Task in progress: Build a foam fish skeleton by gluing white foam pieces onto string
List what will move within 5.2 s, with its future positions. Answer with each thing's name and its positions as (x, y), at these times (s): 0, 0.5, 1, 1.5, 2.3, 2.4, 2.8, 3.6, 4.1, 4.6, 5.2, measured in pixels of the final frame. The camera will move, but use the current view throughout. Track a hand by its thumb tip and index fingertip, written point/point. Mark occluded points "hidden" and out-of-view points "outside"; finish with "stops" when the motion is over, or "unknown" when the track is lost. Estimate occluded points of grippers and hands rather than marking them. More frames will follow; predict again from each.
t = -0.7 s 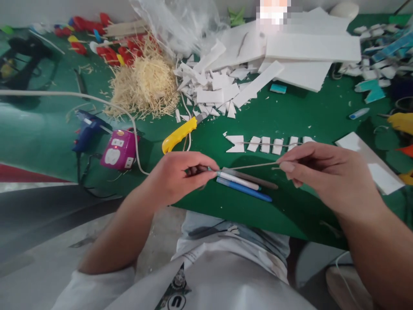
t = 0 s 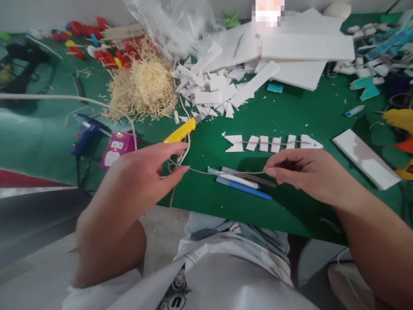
piece of tan twine: (219, 174) (254, 175) (244, 163) (247, 167) (219, 166) (219, 166) (221, 166) (220, 163) (221, 164) (226, 168) (225, 167)
yellow utility knife: (181, 132) (181, 132) (181, 132) (181, 132) (181, 135) (182, 136) (194, 159) (222, 194) (226, 194) (231, 199) (229, 193)
left hand: (181, 166)/(185, 154) (246, 170)/(247, 171) (235, 162)/(245, 154) (238, 166)/(255, 156) (185, 140)/(184, 131) (184, 140)/(184, 131) (198, 159)/(206, 143) (219, 204)/(226, 190) (223, 203)/(232, 184) (227, 213)/(237, 191) (223, 206)/(233, 187)
right hand: (260, 171)/(266, 175) (260, 173)/(267, 176) (270, 163)/(277, 167) (275, 158)/(270, 147) (255, 172)/(260, 177) (256, 171)/(260, 176) (254, 170)/(259, 174) (261, 164)/(264, 167) (254, 175)/(245, 157) (254, 183)/(235, 166) (257, 173)/(260, 183)

